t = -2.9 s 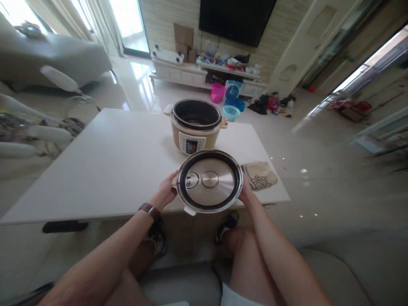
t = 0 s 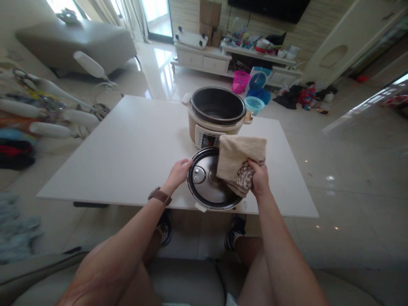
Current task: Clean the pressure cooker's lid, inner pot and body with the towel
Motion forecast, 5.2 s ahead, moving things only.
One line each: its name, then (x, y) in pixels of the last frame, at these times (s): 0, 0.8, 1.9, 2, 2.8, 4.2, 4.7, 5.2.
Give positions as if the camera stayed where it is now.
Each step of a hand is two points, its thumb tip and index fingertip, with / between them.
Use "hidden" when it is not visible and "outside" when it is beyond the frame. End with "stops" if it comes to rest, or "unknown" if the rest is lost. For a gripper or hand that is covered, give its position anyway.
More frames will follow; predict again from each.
round pressure cooker lid: (215, 178) (218, 178) (219, 178) (218, 178) (218, 178) (214, 178) (217, 179) (218, 201)
beige patterned towel: (240, 162) (212, 167) (220, 177) (216, 185) (211, 175) hidden hidden (217, 170)
left hand: (194, 160)/(195, 167) (193, 160)/(194, 167) (194, 159)/(194, 167) (194, 159)/(194, 166) (189, 159)/(190, 167) (191, 164)/(190, 169) (195, 161)/(193, 161) (206, 162)/(216, 166)
right hand: (247, 161)/(246, 157) (215, 183)/(207, 174) (220, 194)/(214, 187) (218, 197)/(211, 193) (214, 180)/(212, 176) unknown

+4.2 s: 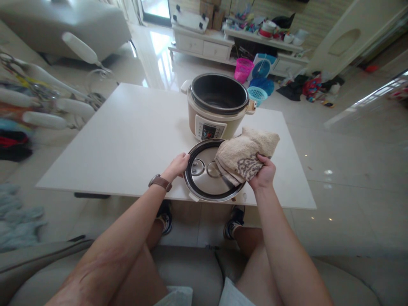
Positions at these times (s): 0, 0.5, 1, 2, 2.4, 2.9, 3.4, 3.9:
round pressure cooker lid: (214, 170) (217, 171) (218, 193) (219, 171) stops
beige patterned towel: hidden hidden (219, 161) (219, 163) (224, 168) (222, 150) (227, 175) (199, 141)
left hand: (190, 156)/(190, 161) (195, 153)/(193, 153) (206, 154)/(217, 158) (221, 176)/(233, 160) (229, 180)/(237, 175) (224, 160)/(227, 149) (227, 188)/(236, 183) (194, 143)/(193, 134)

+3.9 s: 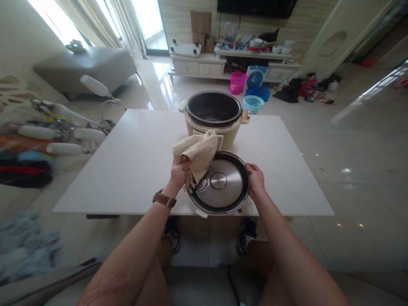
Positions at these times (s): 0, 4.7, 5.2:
beige patterned towel: (197, 155) (195, 149) (221, 181)
left hand: (192, 157)/(191, 148) (199, 163)/(199, 156) (215, 187)/(219, 186)

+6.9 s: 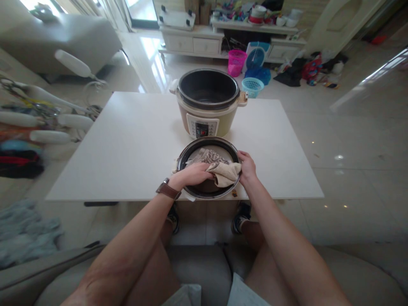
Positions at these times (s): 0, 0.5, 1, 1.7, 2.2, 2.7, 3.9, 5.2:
round pressure cooker lid: (210, 167) (211, 169) (209, 168) (213, 175) (210, 172) (208, 169) (223, 168) hidden
beige patterned towel: (217, 168) (209, 160) (213, 158) (203, 156) (208, 162) hidden (217, 153) (219, 146)
left hand: (213, 176)/(218, 176) (200, 158)/(206, 155) (212, 170)/(219, 161) (191, 154)/(203, 156) (193, 144)/(204, 142) (177, 156)/(177, 160) (196, 150)/(196, 158) unknown
right hand: (236, 152)/(239, 152) (235, 152)/(238, 152) (235, 152)/(237, 152) (234, 150)/(237, 150) (226, 147)/(219, 149) unknown

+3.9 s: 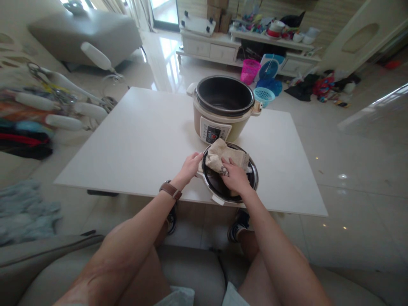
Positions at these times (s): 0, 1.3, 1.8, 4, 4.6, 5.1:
beige patterned towel: (225, 158) (228, 152) (219, 165) (228, 157) (227, 174) (231, 157)
right hand: (221, 174)/(216, 164) (226, 162)/(225, 158) (226, 174)/(222, 170) (230, 171)/(225, 161) (239, 183)/(231, 182) (236, 173)/(225, 162)

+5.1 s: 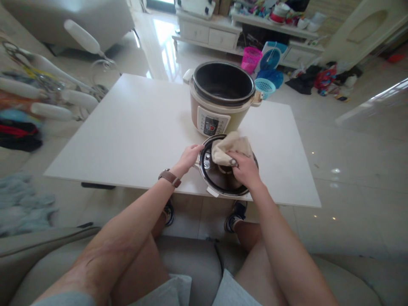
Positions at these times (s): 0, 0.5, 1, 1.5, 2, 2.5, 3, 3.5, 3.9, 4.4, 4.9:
beige patterned towel: (229, 150) (230, 164) (241, 154) (226, 145) (220, 151) stops
right hand: (234, 166)/(223, 155) (231, 171)/(225, 168) (244, 151)/(246, 149) (226, 161)/(222, 151) (220, 167)/(213, 156) stops

